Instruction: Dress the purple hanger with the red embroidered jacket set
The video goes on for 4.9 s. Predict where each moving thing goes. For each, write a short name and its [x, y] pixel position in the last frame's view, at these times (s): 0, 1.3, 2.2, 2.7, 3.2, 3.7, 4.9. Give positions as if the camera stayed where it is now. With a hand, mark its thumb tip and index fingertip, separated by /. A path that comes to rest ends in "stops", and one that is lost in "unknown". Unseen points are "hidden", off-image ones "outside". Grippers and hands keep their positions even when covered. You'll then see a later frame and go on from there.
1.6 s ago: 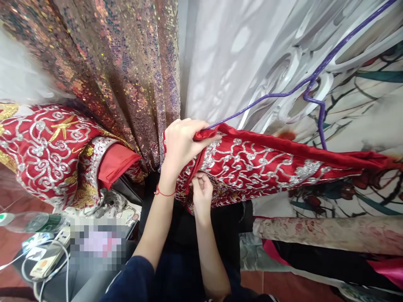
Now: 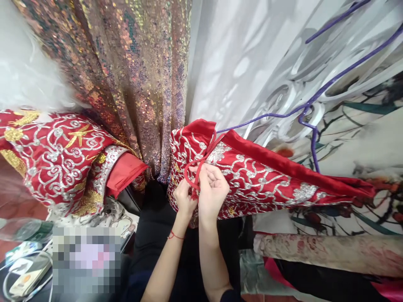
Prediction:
red embroidered skirt: [252, 178] [254, 184] [252, 183] [251, 183] [265, 177] [245, 182] [237, 176]
left hand: [193, 183]/[195, 189] [199, 178]/[195, 172] [195, 170]/[198, 171] [197, 166]/[196, 173] [193, 155]/[191, 158] [204, 118]/[185, 128] [184, 105]/[178, 120]
right hand: [200, 165]/[198, 166] [201, 167]/[198, 166] [201, 165]/[199, 162] [203, 158]/[202, 158] [233, 163]/[231, 157] [332, 190]/[331, 189] [318, 166]/[323, 176]

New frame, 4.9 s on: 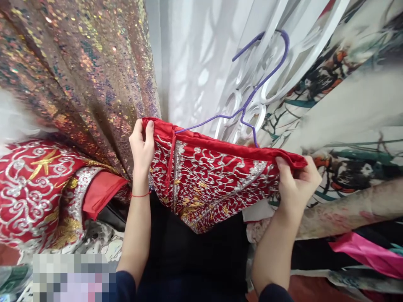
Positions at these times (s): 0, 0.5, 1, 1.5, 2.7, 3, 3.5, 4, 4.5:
red embroidered skirt: [211, 178] [205, 168] [221, 172] [218, 179] [222, 180] [220, 183] [224, 186] stops
left hand: [152, 121]/[151, 134] [150, 119]/[151, 132] [151, 126]/[152, 134] [178, 155]/[171, 150] [170, 163]/[172, 172] [178, 165]/[172, 164] [172, 177]/[171, 171] [163, 182]/[165, 175] [161, 175]/[158, 172]
right hand: [273, 158]/[280, 165] [278, 143]/[279, 156] [278, 148]/[284, 154] [277, 170]/[301, 172] [183, 171]/[182, 173] [176, 177]/[172, 176] [180, 164]/[180, 168] [177, 176]/[177, 176] [175, 176]/[180, 176]

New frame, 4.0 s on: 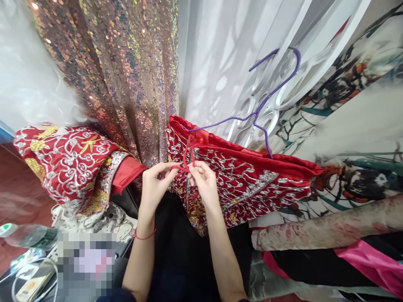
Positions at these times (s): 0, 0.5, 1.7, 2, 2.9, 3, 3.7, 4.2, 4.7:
red embroidered skirt: [233, 180] [232, 181] [231, 182] [231, 182] [232, 182] [232, 182] [235, 183] [218, 187] [231, 182]
left hand: [177, 170]/[179, 166] [177, 163]/[174, 162] [177, 165]/[176, 160] [180, 164]/[186, 167] [173, 171]/[169, 167] [174, 170]/[170, 164] [184, 161]/[179, 171] [163, 133]/[165, 140] [183, 139]/[184, 148]
right hand: [190, 166]/[189, 167] [188, 166]/[192, 167] [192, 169]/[195, 164] [195, 167]/[198, 163] [200, 170]/[203, 165] [199, 170]/[202, 165] [203, 167]/[203, 165] [213, 156]/[210, 160] [195, 145]/[191, 151]

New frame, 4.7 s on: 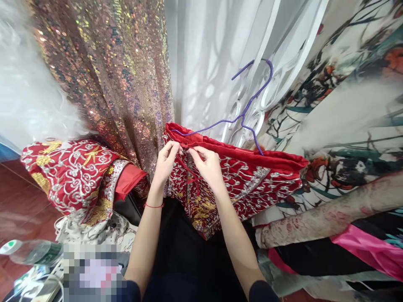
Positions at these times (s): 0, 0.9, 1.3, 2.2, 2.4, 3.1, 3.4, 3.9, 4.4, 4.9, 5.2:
red embroidered skirt: [228, 180] [220, 184] [219, 184] [217, 185] [218, 184] [215, 190] [215, 190] [214, 190] [229, 181] stops
left hand: [180, 143]/[181, 152] [181, 152]/[181, 154] [197, 169]/[195, 159] [171, 142]/[172, 144] [169, 137]/[171, 139] [183, 149]/[177, 139] [168, 140]/[175, 141] [178, 142]/[178, 145] [182, 145]/[182, 143] [189, 144]/[190, 151] [190, 144]/[189, 152]
right hand: [191, 149]/[188, 154] [192, 154]/[186, 154] [190, 156]/[183, 156] [213, 148]/[210, 148] [217, 150]/[213, 152] [202, 150]/[201, 143] [189, 144]/[186, 138] [190, 145]/[185, 142] [194, 156]/[196, 154] [203, 158]/[201, 157] [199, 157]/[196, 156]

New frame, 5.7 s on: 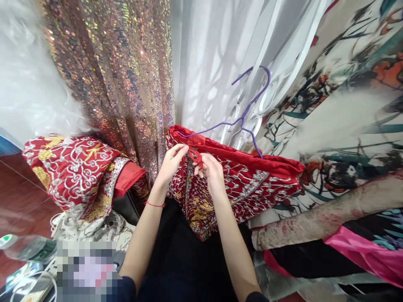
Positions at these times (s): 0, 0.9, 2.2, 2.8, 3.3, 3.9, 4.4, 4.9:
red embroidered skirt: [228, 183] [226, 184] [214, 186] [222, 188] [224, 181] [220, 180] [208, 221] [208, 221]
left hand: [189, 147]/[189, 150] [195, 148]/[193, 153] [174, 140]/[174, 139] [176, 128]/[177, 132] [172, 125]/[171, 139] [172, 132]/[173, 131] [169, 194]/[172, 186] [133, 193]/[144, 183]
right hand: [201, 156]/[198, 156] [201, 159]/[198, 167] [207, 155]/[203, 157] [296, 170]/[288, 166] [287, 160]/[283, 172] [289, 158]/[282, 159] [222, 176]/[216, 170] [90, 192]/[77, 193]

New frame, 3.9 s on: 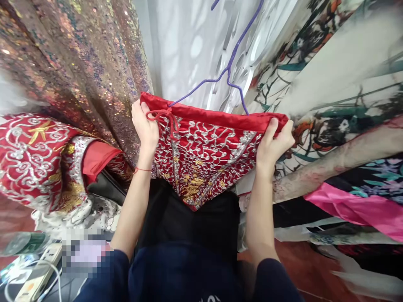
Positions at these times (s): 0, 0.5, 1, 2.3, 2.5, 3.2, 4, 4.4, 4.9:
red embroidered skirt: [203, 153] [187, 198] stops
red embroidered jacket: [45, 161] [45, 161] [46, 169] [100, 221] [123, 207] [125, 166] [144, 180] [137, 170] [157, 154]
left hand: [143, 102]/[146, 102] [149, 174]/[153, 166] [108, 179]/[120, 167] [112, 215]/[115, 214] [77, 214]/[89, 208] [130, 193]/[120, 197] [155, 111]/[148, 104] [172, 96]/[161, 111] [208, 78]/[198, 100]
right hand: [277, 120]/[269, 124] [204, 147]/[198, 142] [48, 185]/[31, 187] [92, 229]/[111, 207] [136, 167]/[146, 165] [113, 91]/[104, 83] [169, 104]/[168, 108] [248, 79]/[239, 83] [232, 100]/[236, 114]

